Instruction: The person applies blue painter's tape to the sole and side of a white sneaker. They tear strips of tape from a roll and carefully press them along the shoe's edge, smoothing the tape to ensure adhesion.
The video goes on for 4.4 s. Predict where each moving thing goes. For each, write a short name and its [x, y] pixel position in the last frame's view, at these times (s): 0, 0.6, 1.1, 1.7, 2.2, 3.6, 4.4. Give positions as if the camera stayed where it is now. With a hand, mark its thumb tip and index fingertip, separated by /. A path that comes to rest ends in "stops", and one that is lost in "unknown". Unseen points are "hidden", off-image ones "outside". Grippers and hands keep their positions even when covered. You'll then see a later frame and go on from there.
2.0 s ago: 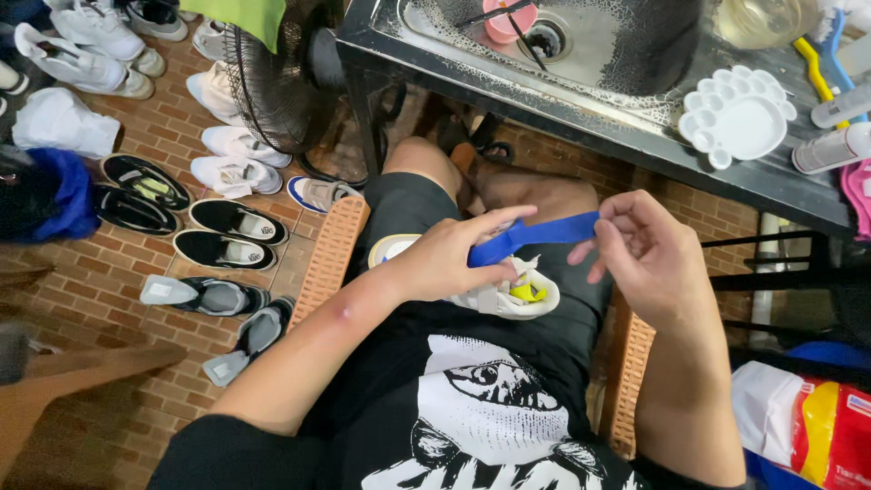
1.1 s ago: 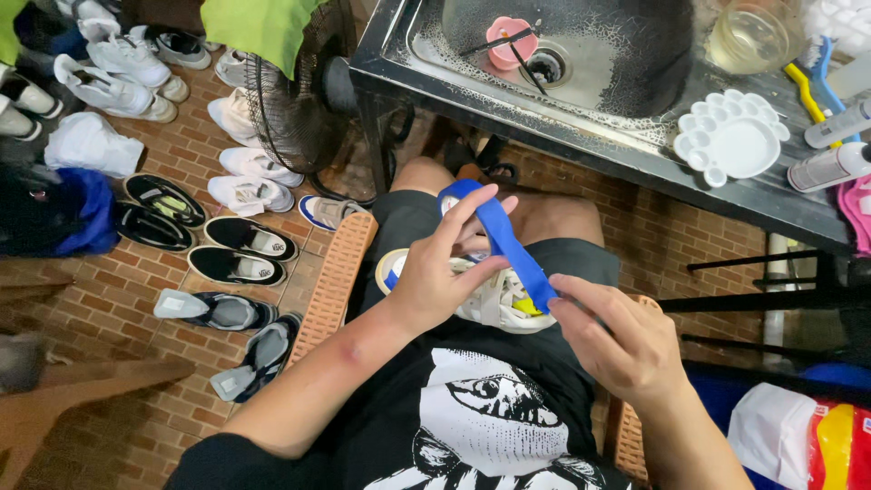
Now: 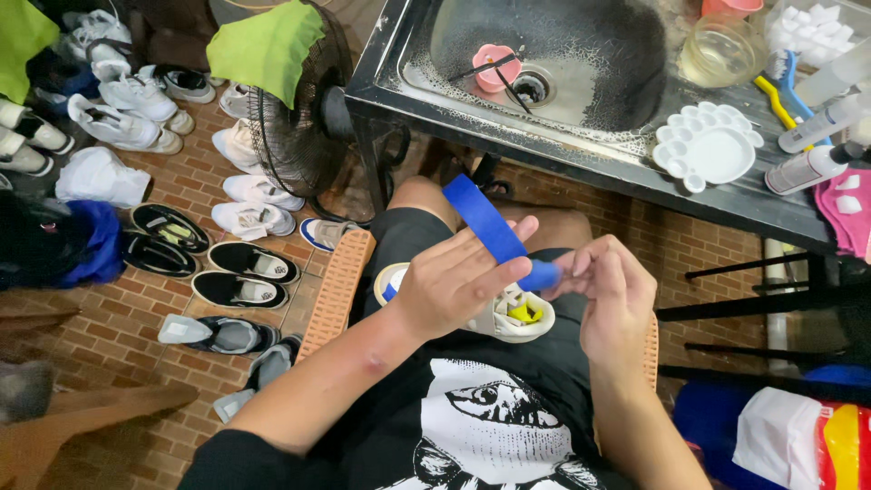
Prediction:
blue painter's tape roll: [482, 219] [477, 220] [462, 219] [464, 225] [461, 222] [436, 199] [381, 61]
strip of blue tape: hidden hidden hidden hidden hidden [499, 256] [572, 282]
left hand: [511, 261]/[541, 256] [509, 267]/[543, 282] [494, 255]/[529, 244] [496, 262]/[534, 239] [493, 259]/[532, 235] [472, 223]/[468, 175] [403, 85]/[418, 25]
right hand: [615, 251]/[577, 275] [523, 272]/[525, 252] [550, 277]/[538, 235] [515, 267]/[528, 262] [512, 261]/[520, 251] [520, 270]/[523, 264] [572, 282]/[575, 275]

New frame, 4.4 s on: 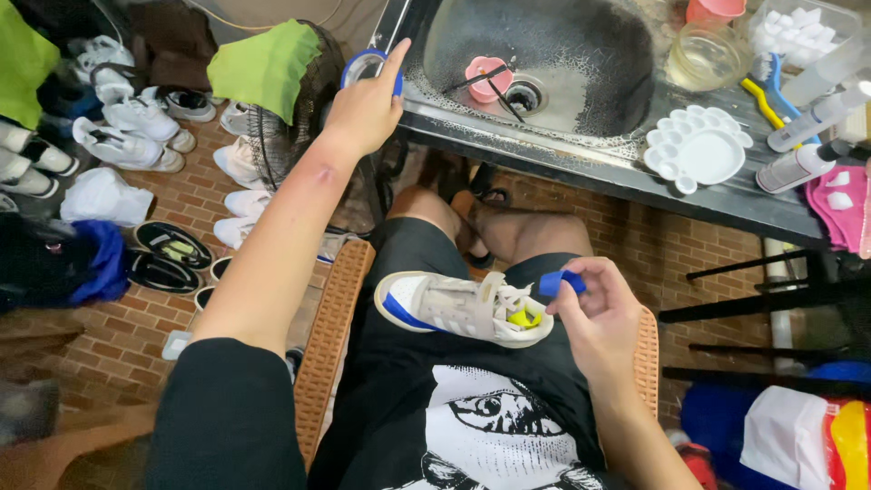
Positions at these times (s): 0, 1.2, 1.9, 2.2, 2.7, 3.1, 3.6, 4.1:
strip of blue tape: [561, 283] [479, 295] [463, 289] [474, 290] [472, 293] [456, 303] [476, 290] [486, 290]
left hand: [393, 97]/[405, 40] [474, 294]/[474, 272] [449, 278]/[464, 307] [468, 289]/[472, 288] [466, 294]/[464, 301] [465, 302]/[462, 291] [461, 311]/[462, 299] [431, 298]/[436, 281]
right hand: [561, 283]/[563, 276] [488, 285]/[489, 288] [460, 296]/[473, 298] [468, 298]/[481, 297] [466, 305]/[464, 281] [470, 289]/[462, 289] [474, 294]/[485, 266] [481, 299]/[499, 250]

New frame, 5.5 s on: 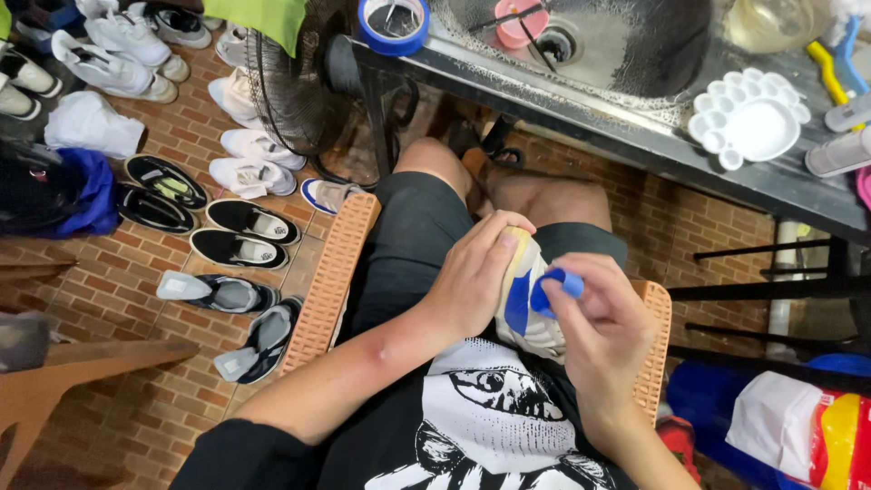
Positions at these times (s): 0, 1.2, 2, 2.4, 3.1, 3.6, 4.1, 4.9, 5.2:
strip of blue tape: [555, 286] [549, 273] [556, 272] [557, 269] [554, 271] stops
left hand: [507, 229]/[534, 233] [521, 295]/[531, 239] [515, 298]/[530, 239] [517, 297]/[531, 241] [518, 295]/[532, 242] [513, 295]/[529, 243] [508, 292]/[529, 244] [510, 287]/[529, 244] [502, 289]/[524, 248]
right hand: [550, 280]/[558, 267] [524, 277]/[554, 249] [532, 275]/[561, 245] [537, 274]/[568, 243] [533, 273]/[562, 243] [529, 275]/[559, 247] [531, 270]/[561, 242] [528, 269]/[559, 245] [526, 273]/[556, 247]

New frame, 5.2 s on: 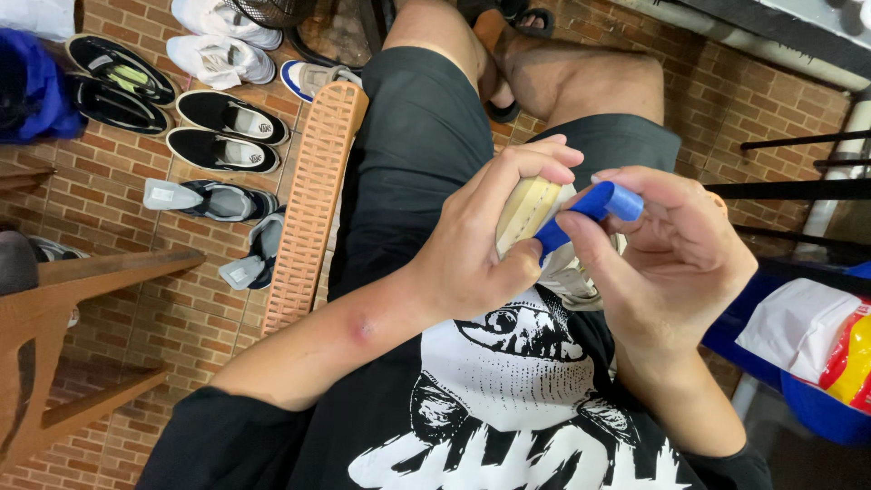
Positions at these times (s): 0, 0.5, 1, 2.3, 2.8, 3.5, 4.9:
strip of blue tape: [599, 206] [570, 240] [564, 241] [546, 265] [538, 270] [528, 269] [504, 280]
white sneaker with yellowed sole: [550, 240] [547, 247] [540, 251] [526, 246] [521, 244] stops
left hand: [525, 242]/[562, 183] [541, 242]/[561, 198] [532, 242]/[551, 201] [517, 272]/[522, 235] [504, 288]/[512, 227] [506, 289]/[509, 230] [475, 290]/[483, 199]
right hand: [560, 215]/[611, 180] [568, 218]/[617, 151] [557, 218]/[596, 171] [538, 246]/[541, 243] [524, 260]/[530, 251] [518, 256]/[522, 249] [494, 263]/[497, 261]

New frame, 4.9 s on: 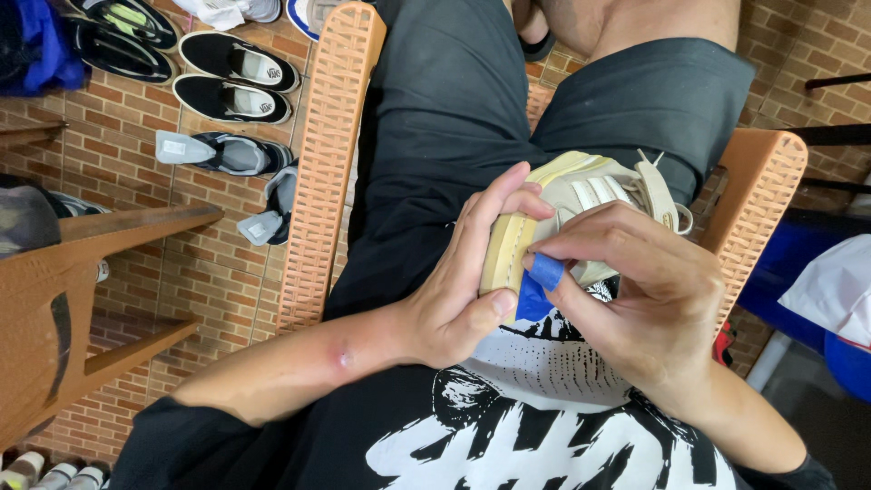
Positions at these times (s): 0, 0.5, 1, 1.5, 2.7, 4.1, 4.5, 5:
strip of blue tape: [542, 275] [544, 276] [548, 272] [547, 274] [568, 297] [552, 293] [550, 306] [550, 301]
white sneaker with yellowed sole: [566, 225] [571, 226] [567, 224] [568, 224] [580, 234] stops
left hand: [507, 291]/[519, 172] [525, 313]/[527, 177] [528, 316]/[527, 182] [527, 318]/[523, 187] [534, 379]/[527, 267] [533, 385]/[538, 316] [528, 387]/[532, 336] [530, 387]/[534, 334]
right hand: [530, 253]/[534, 251] [540, 254]/[539, 255] [546, 260]/[544, 249] [539, 265]/[546, 252] [565, 294]/[560, 282] [545, 278]/[545, 265] [548, 288]/[547, 272] [550, 279]/[549, 265]

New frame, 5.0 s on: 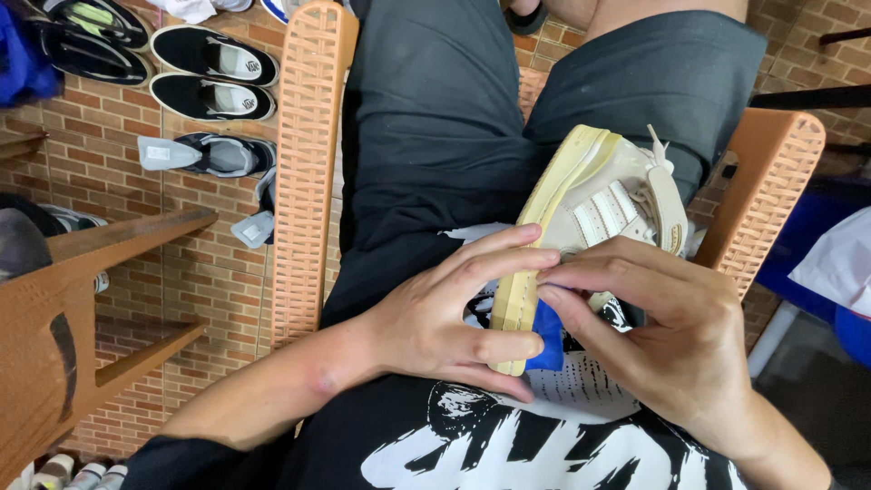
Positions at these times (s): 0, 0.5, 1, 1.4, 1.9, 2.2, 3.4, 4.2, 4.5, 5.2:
left hand: [531, 401]/[531, 350] [530, 403]/[528, 349] [532, 399]/[530, 349] [532, 403]/[533, 350] [534, 401]/[540, 350] [535, 400]/[539, 350] [537, 405]/[516, 306] [542, 404]/[540, 323] [540, 408]/[538, 330] [551, 403]/[542, 312]
right hand: [545, 296]/[543, 281] [539, 295]/[540, 278] [541, 295]/[539, 275] [548, 297]/[543, 276] [550, 292]/[557, 270] [550, 286]/[556, 281] [545, 280]/[552, 275] [553, 280]/[556, 274] [548, 287]/[552, 278] [551, 289]/[554, 278]

